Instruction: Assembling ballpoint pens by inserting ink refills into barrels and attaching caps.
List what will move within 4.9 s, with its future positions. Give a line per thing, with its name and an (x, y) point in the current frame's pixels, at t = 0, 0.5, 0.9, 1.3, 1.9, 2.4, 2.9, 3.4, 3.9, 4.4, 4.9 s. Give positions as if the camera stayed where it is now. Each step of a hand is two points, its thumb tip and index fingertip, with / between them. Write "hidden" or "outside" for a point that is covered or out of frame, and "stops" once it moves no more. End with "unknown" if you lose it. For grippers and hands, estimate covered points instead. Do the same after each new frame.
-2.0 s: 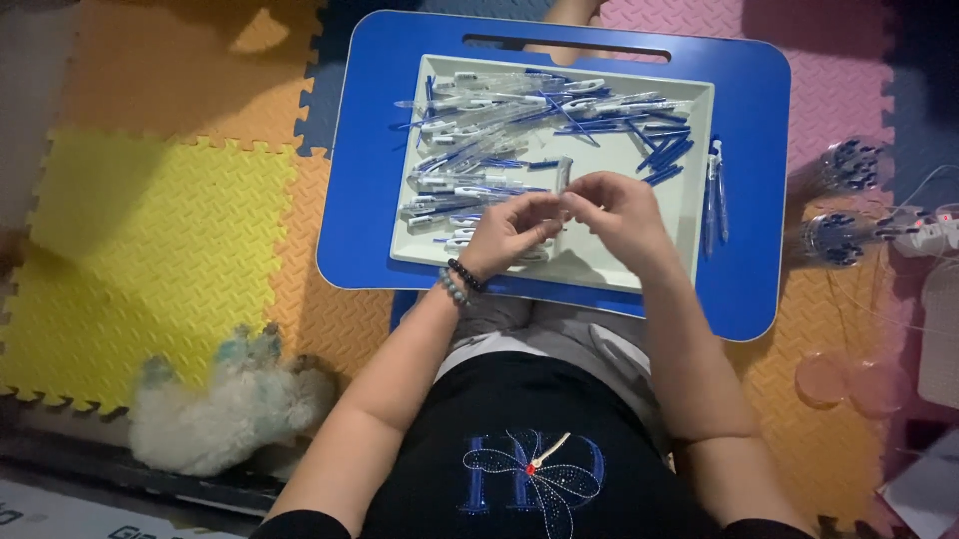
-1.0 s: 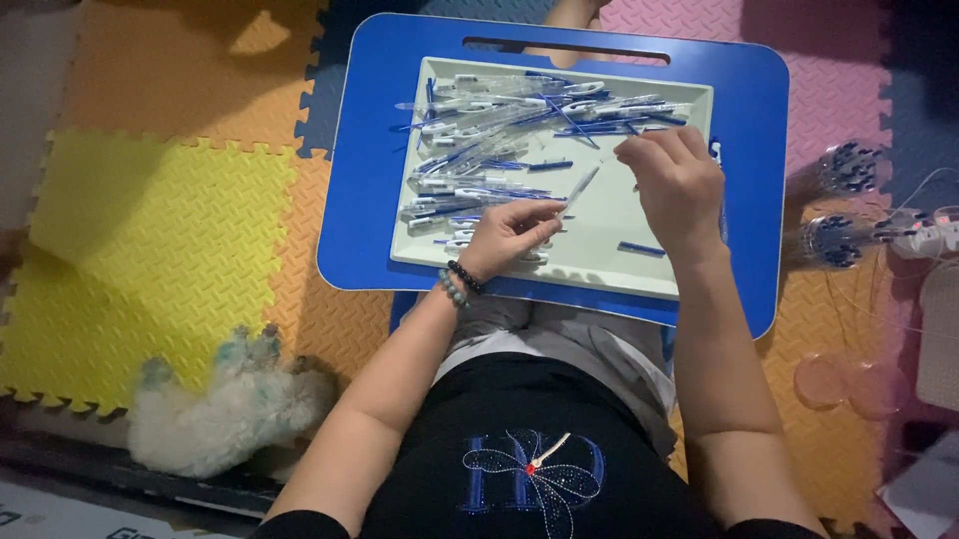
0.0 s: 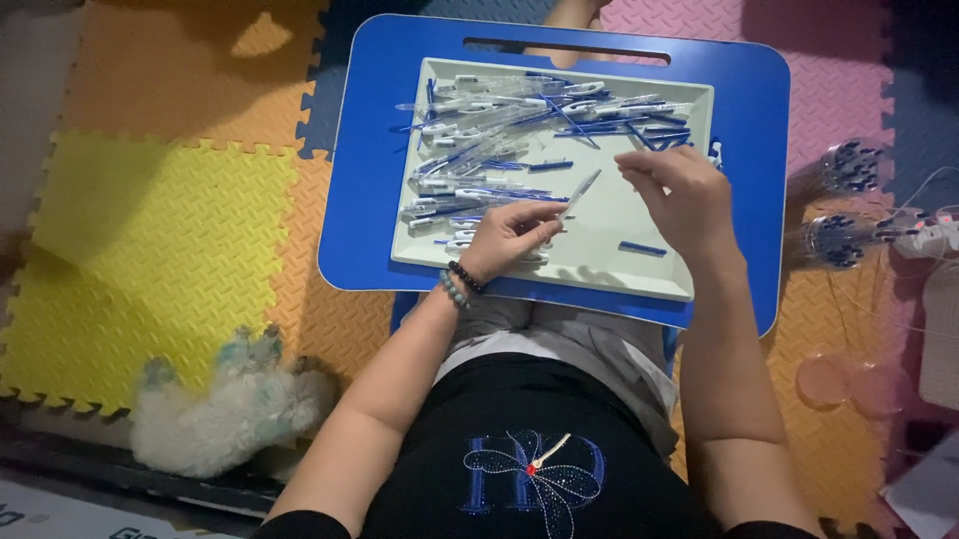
clear pen barrel with white clip: (575, 198) (570, 189) (562, 179) (567, 182) (566, 182) (566, 181) (564, 184) (564, 183) (556, 180) (557, 183) (546, 180)
thin blue ink refill: (574, 124) (574, 124) (572, 116) (619, 96) (599, 117) (572, 168) hidden hidden hidden hidden hidden
short blue pen end plug: (643, 249) (643, 249) (643, 249) (643, 249) (643, 249) (643, 249) (643, 249) (650, 215) (655, 194) (574, 202) (562, 217)
right hand: (627, 170)/(622, 159) (636, 242)/(631, 228) (570, 124)/(569, 111) (619, 93)/(652, 42) (601, 112)/(624, 61) (588, 135)/(587, 128) (624, 182)/(623, 175) (628, 220)/(626, 186) (647, 210)/(663, 192) (566, 211)/(569, 209) (560, 235)/(563, 215)

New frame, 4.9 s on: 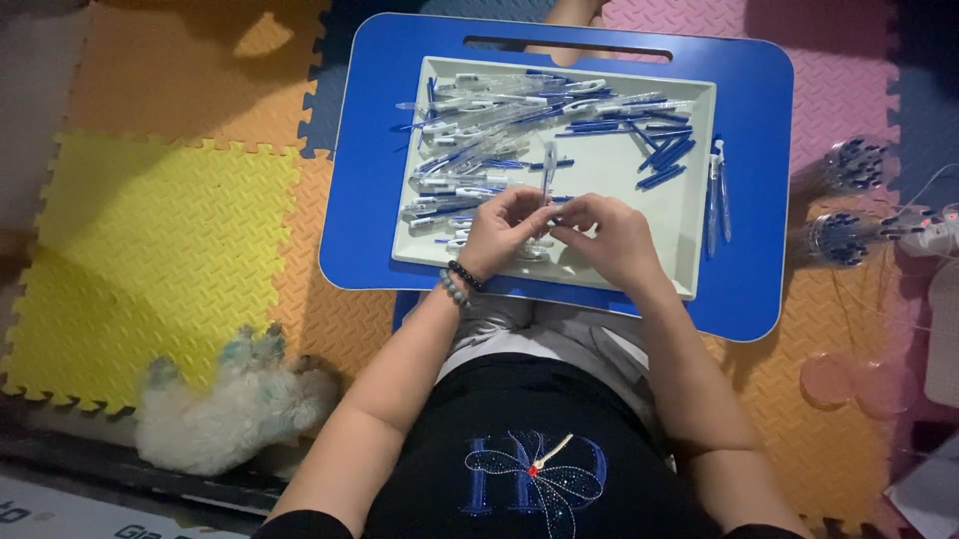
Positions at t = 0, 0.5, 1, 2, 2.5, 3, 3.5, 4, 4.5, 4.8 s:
clear pen barrel with white clip: (547, 180) (549, 175) (549, 180) (571, 187) stops
short blue pen end plug: (560, 219) (573, 195) (564, 187) (602, 142) (596, 139) (584, 153) hidden hidden hidden hidden
right hand: (561, 234)/(565, 214) (575, 188)/(583, 172) (560, 191)/(568, 169) (609, 126)/(621, 104) (602, 133)/(602, 109) (590, 139)/(590, 133) (594, 138)/(595, 148) (590, 141)/(594, 154) (593, 139)/(591, 151) (579, 168)/(588, 148)

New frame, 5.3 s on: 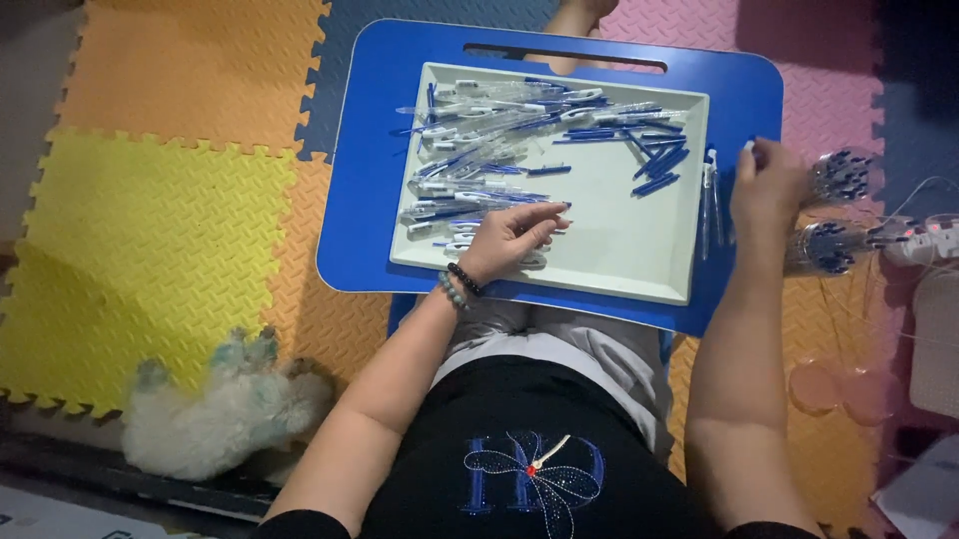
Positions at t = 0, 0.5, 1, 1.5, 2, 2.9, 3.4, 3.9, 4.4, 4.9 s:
clear pen barrel with white clip: (746, 177) (743, 186) (740, 196) stops
clear pen barrel with white clip: (616, 111) (616, 111) (616, 111) (618, 121) (620, 139) (551, 172) (555, 174) (563, 185) stops
left hand: (552, 229)/(564, 207) (554, 224)/(564, 205) (551, 223)/(561, 204) (549, 222)/(559, 205) (547, 222)/(558, 205) (545, 215)/(546, 182) (547, 219)/(548, 186) (554, 229)/(553, 199) stops
right hand: (748, 158)/(757, 141) (690, 137)/(690, 134) (623, 134)/(629, 127) (628, 129)/(626, 121) (623, 144)/(627, 133) (648, 160)/(653, 157) (639, 169)/(646, 169) (640, 184)/(640, 154) (644, 189)/(641, 157) (648, 183)/(639, 157)

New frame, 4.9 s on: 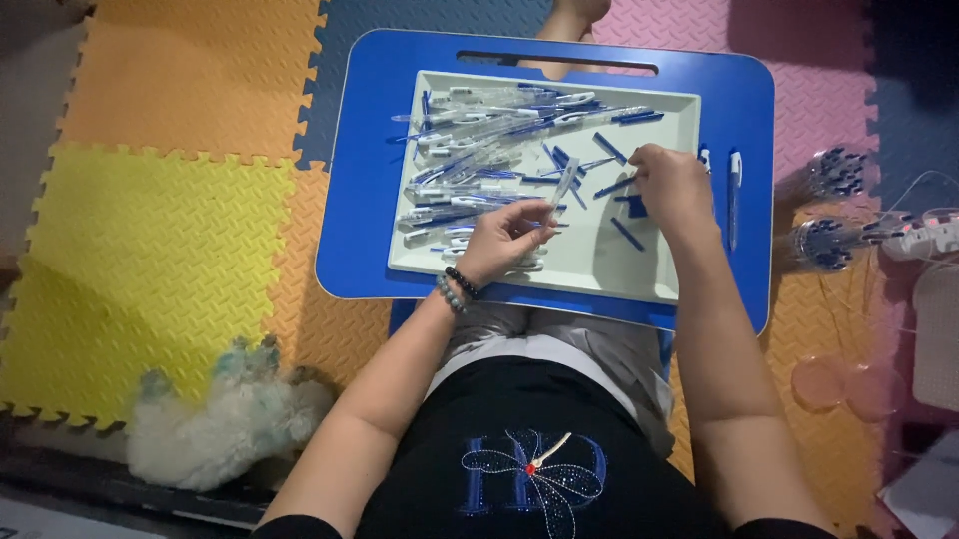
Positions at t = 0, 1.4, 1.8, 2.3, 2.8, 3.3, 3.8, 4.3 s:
thin blue ink refill: (596, 163) hidden (585, 169) (622, 107) (614, 108) (582, 138) (564, 176) hidden
right hand: (644, 186)/(635, 161) (588, 158)/(586, 156) (580, 164)/(581, 163) (616, 120)/(668, 64) (606, 114)/(659, 54) (580, 140)/(599, 94) (582, 146)/(578, 148) (630, 191)/(622, 183)

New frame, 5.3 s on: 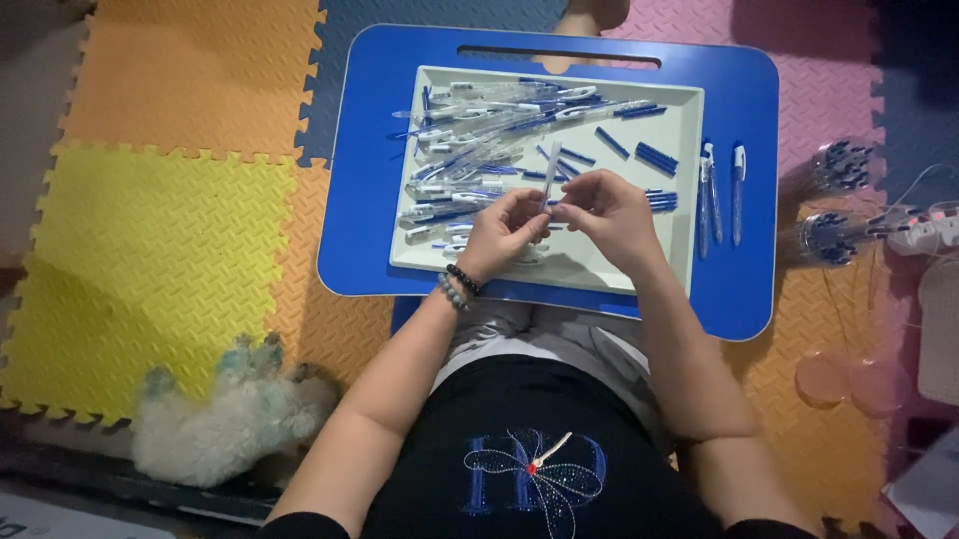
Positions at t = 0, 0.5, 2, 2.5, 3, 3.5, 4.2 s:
clear pen barrel with white clip: (550, 178) (554, 185) (576, 190) stops
short blue pen end plug: (560, 207) (572, 198) (609, 150) (606, 147) (602, 144) stops
right hand: (559, 210)/(565, 189) (577, 188)/(580, 178) (621, 139)/(617, 122) (616, 145)/(605, 121) (616, 138)/(598, 121) (605, 135)/(590, 120) (611, 135)/(598, 122)

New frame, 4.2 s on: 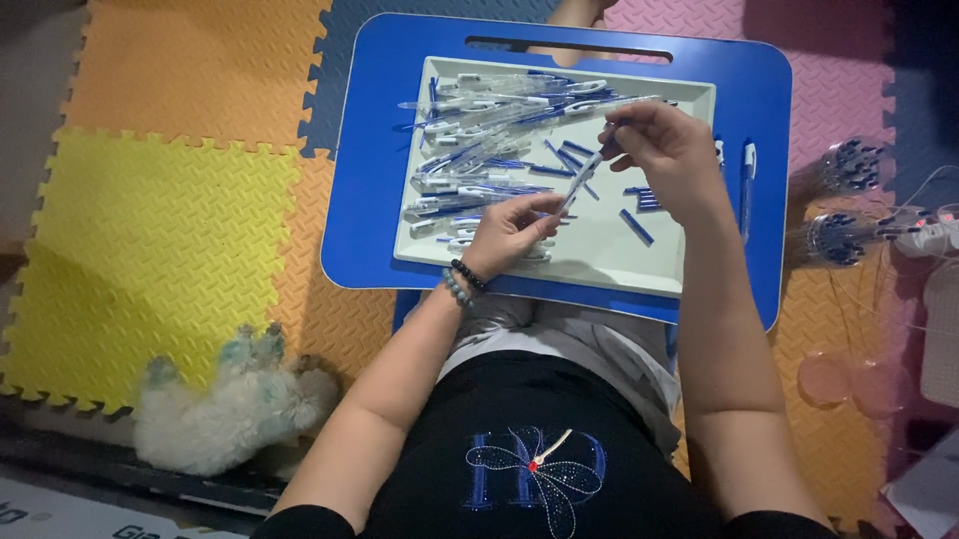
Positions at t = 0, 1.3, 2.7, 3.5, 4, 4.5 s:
clear pen barrel with white clip: (577, 184) (576, 179) (576, 183) (574, 180) (740, 155) (736, 166)
short blue pen end plug: (608, 138) (595, 152) hidden hidden hidden hidden
right hand: (621, 130)/(607, 116) (603, 137)/(603, 141) (599, 146)/(604, 155) (585, 162)/(591, 150) (738, 138)/(744, 129) (707, 138)/(708, 134)

